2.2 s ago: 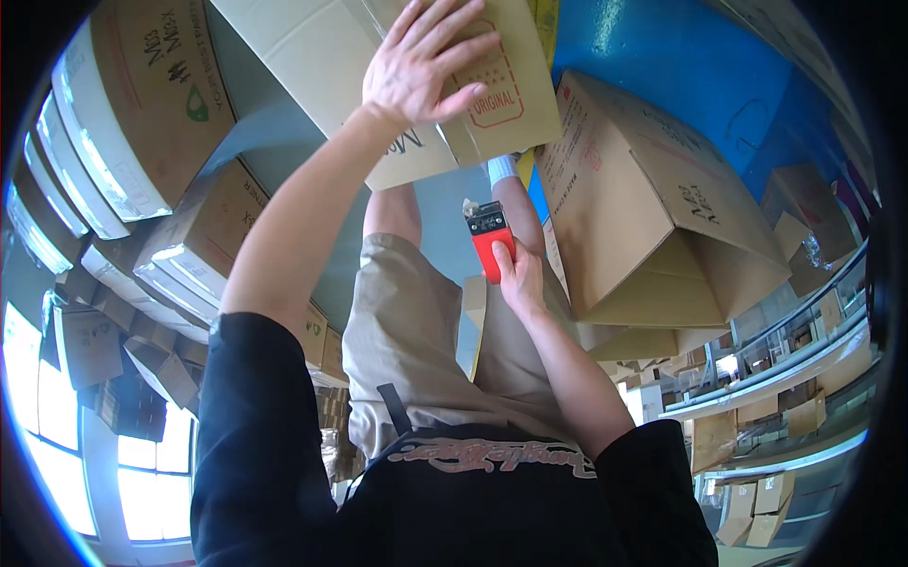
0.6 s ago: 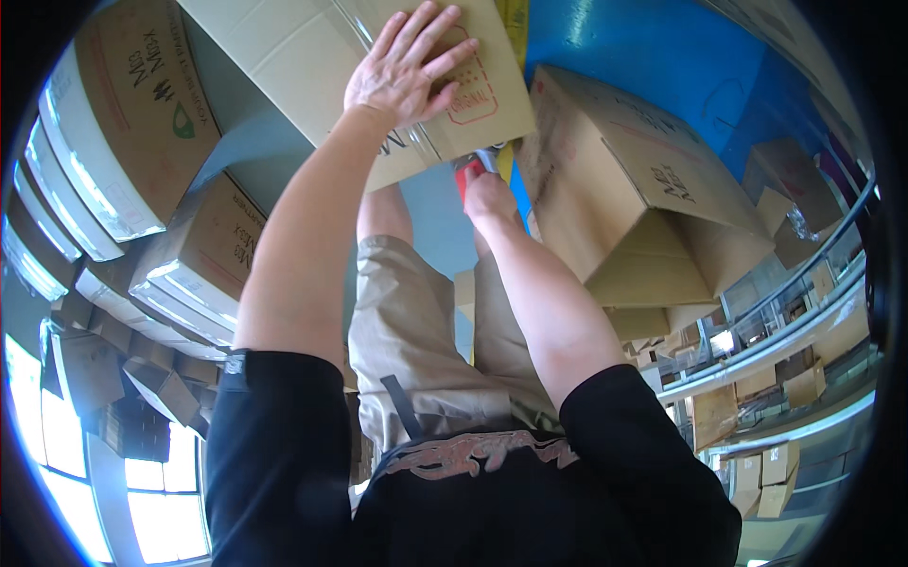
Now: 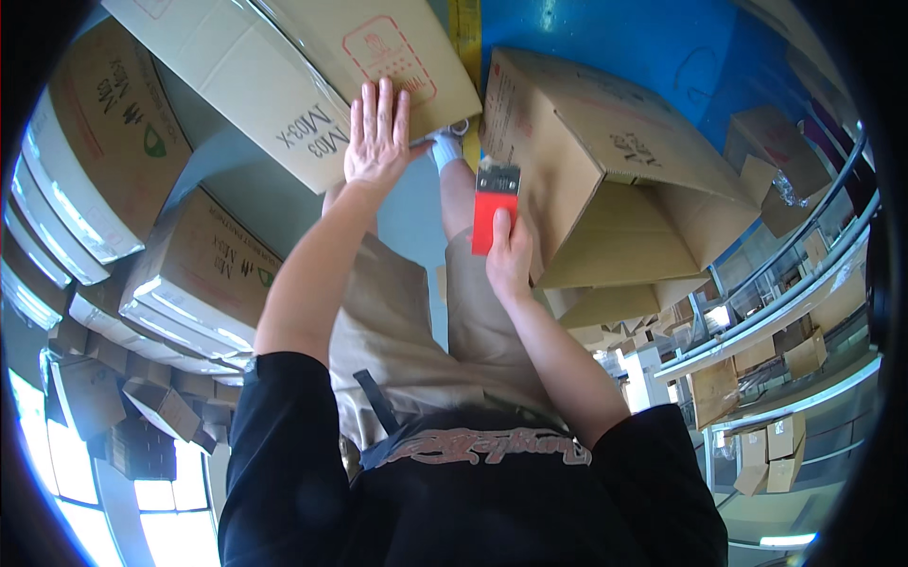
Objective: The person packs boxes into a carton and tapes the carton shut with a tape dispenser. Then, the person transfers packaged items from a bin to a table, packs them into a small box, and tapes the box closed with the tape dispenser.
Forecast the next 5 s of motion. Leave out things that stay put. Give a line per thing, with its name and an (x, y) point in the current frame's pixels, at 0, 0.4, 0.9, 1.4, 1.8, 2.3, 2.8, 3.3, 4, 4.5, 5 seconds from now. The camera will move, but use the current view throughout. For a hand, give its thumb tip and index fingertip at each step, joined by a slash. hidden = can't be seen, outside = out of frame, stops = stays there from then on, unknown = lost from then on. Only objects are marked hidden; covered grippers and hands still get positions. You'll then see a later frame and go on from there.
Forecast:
red tape dispenser: (495, 207) (527, 193) (527, 202) (526, 233) (490, 261) (440, 294) (428, 299) hidden hidden hidden hidden
left hand: (421, 133)/(408, 94) (414, 166)/(432, 150) (457, 163)/(467, 151) (515, 168)/(532, 162) (276, 215)/(264, 188) (384, 293)/(382, 286) (320, 265)/(316, 266) unknown
right hand: (502, 209)/(493, 210) (549, 197)/(511, 193) (550, 214)/(509, 204) (543, 258)/(528, 232) (507, 310)/(499, 267) (447, 357)/(483, 310) (445, 326)/(476, 295) unknown

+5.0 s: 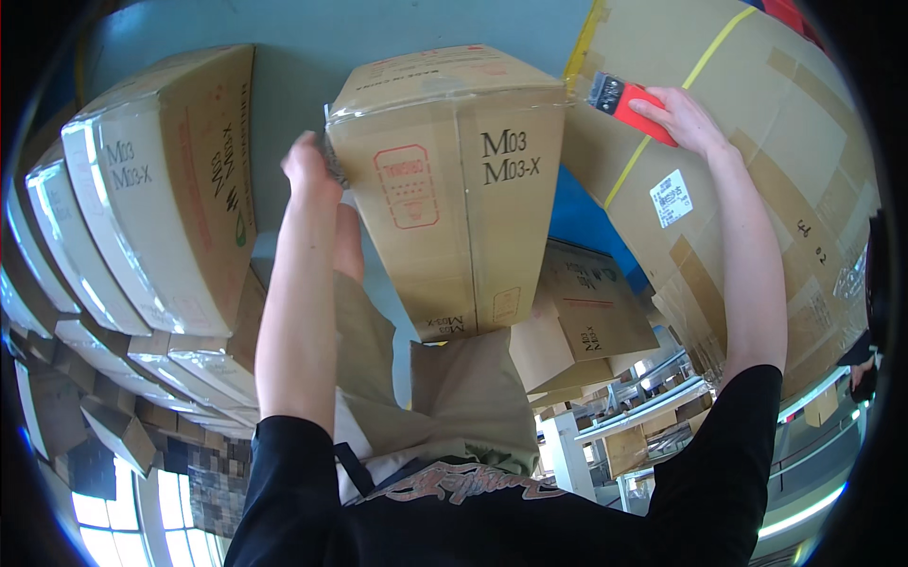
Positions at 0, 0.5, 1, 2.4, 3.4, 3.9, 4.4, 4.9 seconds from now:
red tape dispenser: (631, 108) (627, 112) (621, 103) (576, 189) (574, 176) (504, 317) (436, 363) (489, 305)
large M03 cardboard carton: (451, 187) (451, 187) (451, 187) (451, 187) (428, 188) (419, 191) (464, 230) (473, 232)
left hand: (323, 122)/(330, 121) (433, 119)/(435, 92) (557, 119)/(567, 75) (349, 25)/(339, 26) (481, 236)/(514, 230) (449, 204)/(476, 195) (479, 301)/(498, 298) (475, 294)/(495, 295)
right hand: (637, 106)/(650, 114) (632, 105)/(642, 111) (625, 104)/(641, 105) (565, 194)/(567, 203) (564, 184)/(565, 190) (500, 326)/(502, 324) (439, 370)/(428, 360) (483, 304)/(478, 305)

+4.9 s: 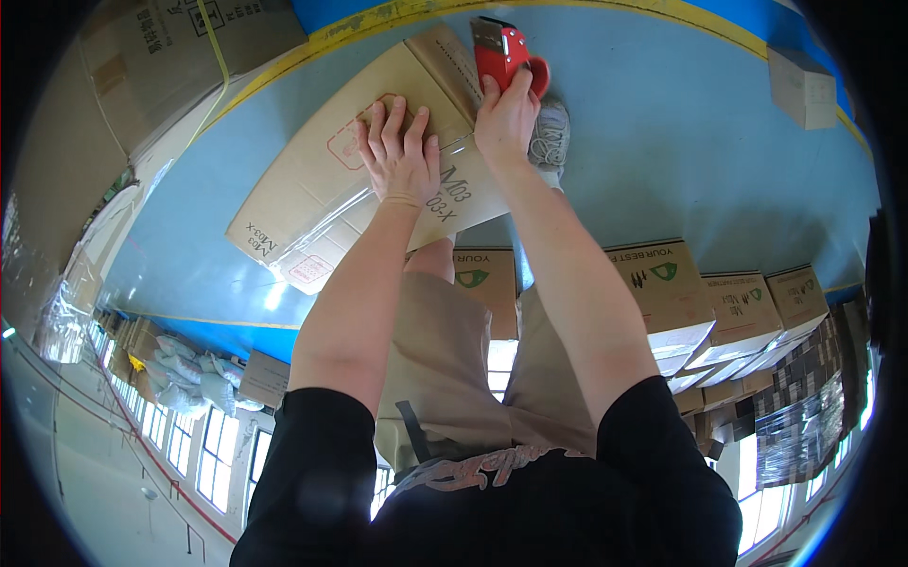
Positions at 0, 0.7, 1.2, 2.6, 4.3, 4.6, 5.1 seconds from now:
red tape dispenser: (506, 60) (506, 52) (515, 133) (509, 182) (541, 242) (541, 245) (527, 241)
large M03 cardboard carton: (366, 167) (374, 165) (383, 153) stops
left hand: (436, 139)/(425, 110) (441, 141)/(431, 114) (479, 102)/(483, 98) (386, 50)/(361, 37) (416, 106)/(436, 99) (403, 102)/(424, 96) (398, 100)/(419, 98)
right hand: (490, 85)/(509, 82) (502, 79)/(523, 63) (520, 165)/(536, 147) (529, 170)/(527, 199) (554, 236)/(546, 250) (557, 236)/(546, 251) (540, 236)/(532, 249)

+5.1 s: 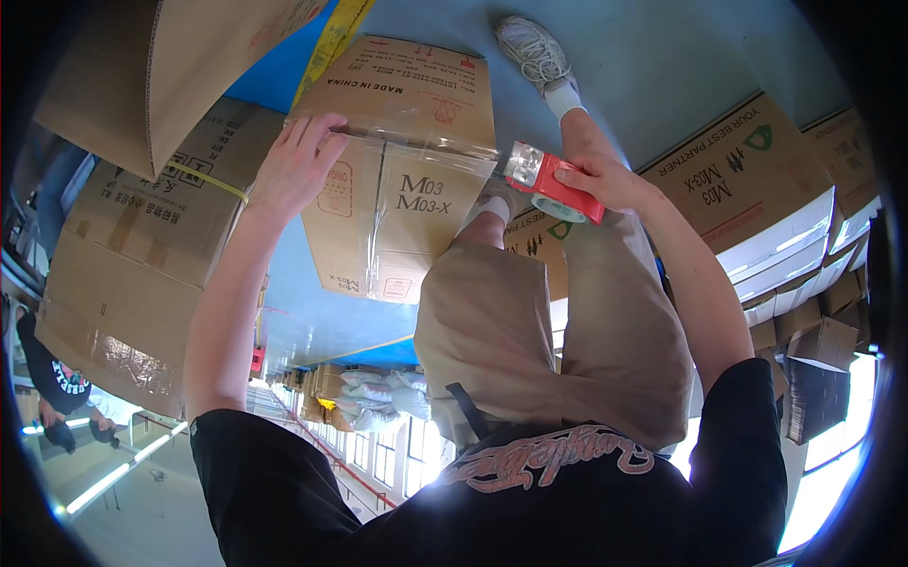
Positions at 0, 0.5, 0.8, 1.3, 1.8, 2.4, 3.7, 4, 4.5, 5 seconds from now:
red tape dispenser: (552, 184) (546, 185) (543, 188) (566, 191) (563, 157) (535, 76) (579, 121) (629, 98) (359, 124) (294, 234)
large M03 cardboard carton: (393, 167) (393, 167) (393, 167) (396, 172) (387, 173) (392, 165) (416, 223) (429, 266) (411, 361) (439, 361)
left hand: (328, 153)/(338, 141) (395, 140)/(389, 99) (433, 150)/(426, 112) (427, 121)/(426, 109) (419, 120)/(421, 113) (425, 120)/(427, 113) (407, 143)/(397, 147) (466, 154)/(442, 150) (523, 195)/(486, 188) (556, 207)/(604, 202)
right hand: (557, 173)/(567, 187) (552, 180)/(559, 194) (550, 187)/(559, 196) (567, 189)/(574, 188) (525, 170)/(545, 172) (523, 88)/(537, 85) (550, 158)/(576, 126) (589, 129)/(624, 103) (398, 161)/(364, 98) (337, 231)/(289, 216)

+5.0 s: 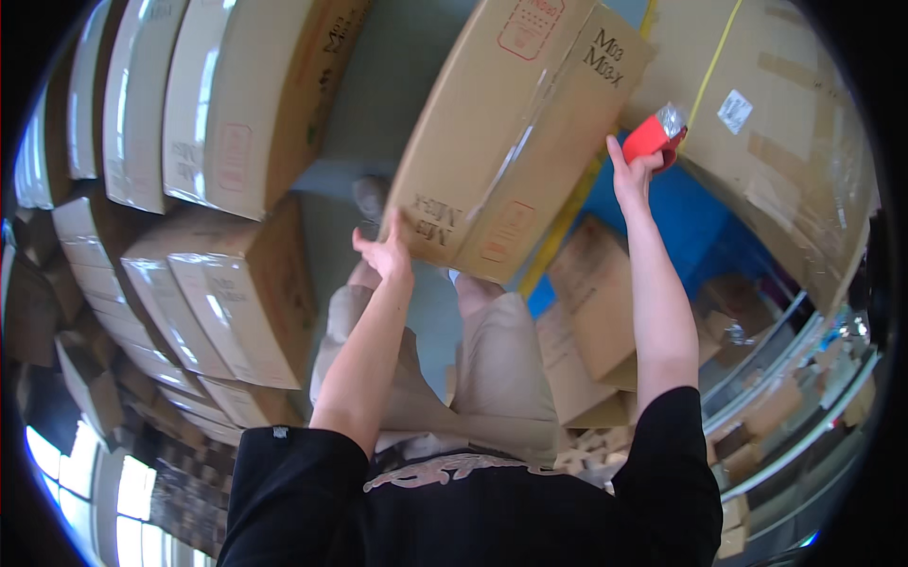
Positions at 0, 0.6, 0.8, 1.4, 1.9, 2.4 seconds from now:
red tape dispenser: (655, 137) (472, 92) outside (623, 67) (781, 284) (719, 291)
large M03 cardboard carton: (514, 135) (528, 86) (502, 107) (298, 285) (248, 470) (248, 470)
left hand: (400, 215)/(358, 230) (424, 268)/(431, 275) (421, 268)/(433, 268) (429, 260)/(426, 267) (395, 442)/(400, 438) unknown
right hand: (612, 135)/(652, 139) (476, 96)/(462, 73) (529, 10)/outside (627, 101)/(665, 60) (751, 307)/(793, 291) (689, 301)/(728, 289)

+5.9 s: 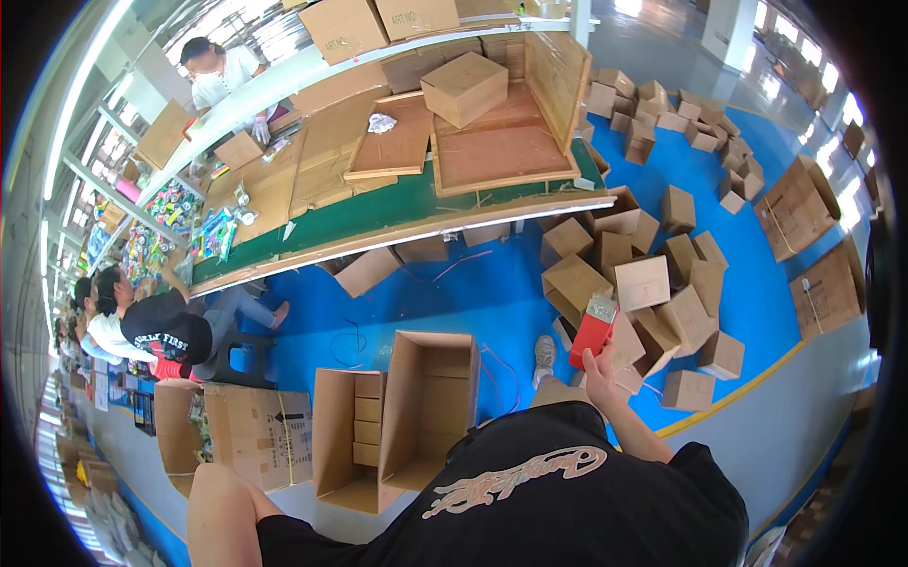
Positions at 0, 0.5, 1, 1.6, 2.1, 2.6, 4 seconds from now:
red tape dispenser: (593, 330) (597, 207) (574, 196) (511, 171) (518, 163) (484, 149) hidden
right hand: (588, 350)/(598, 332) (591, 237)/(597, 224) (577, 223)/(581, 213) (525, 188)/(528, 175) (523, 169)/(525, 165) (452, 198)/(466, 178) (183, 92)/(203, 94)

